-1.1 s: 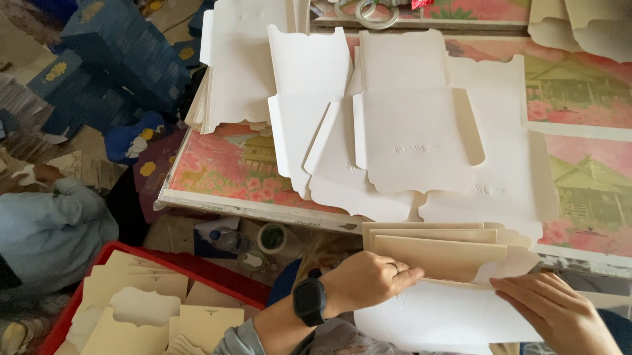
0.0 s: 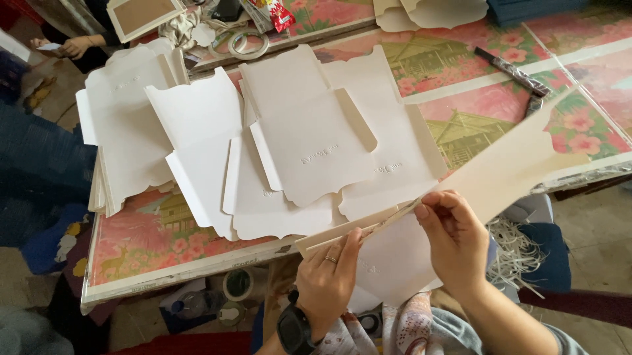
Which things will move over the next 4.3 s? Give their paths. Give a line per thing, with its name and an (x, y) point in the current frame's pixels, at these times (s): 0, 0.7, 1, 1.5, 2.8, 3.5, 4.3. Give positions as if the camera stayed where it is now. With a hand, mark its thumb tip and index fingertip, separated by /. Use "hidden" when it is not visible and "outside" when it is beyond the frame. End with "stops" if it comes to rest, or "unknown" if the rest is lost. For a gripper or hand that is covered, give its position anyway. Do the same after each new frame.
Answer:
cream die-cut envelope sheet: (464, 202) (414, 277) (398, 285) (430, 272) (411, 264) (382, 271) (373, 267)
bunch of folded cream envelopes: (341, 237) (333, 233) (333, 233) (348, 232) (351, 234) (300, 256) (378, 220)
left hand: (362, 241)/(358, 232) (336, 239)/(353, 232) (336, 242)/(350, 223) (369, 242)/(388, 231) (376, 262)/(377, 253) (410, 268)/(367, 213) (349, 262)/(335, 241)
right hand: (422, 210)/(425, 205) (422, 222)/(414, 194) (403, 232)/(402, 219) (440, 211)/(431, 197) (416, 252)/(410, 230) (399, 219)/(384, 216) (382, 241)/(374, 221)

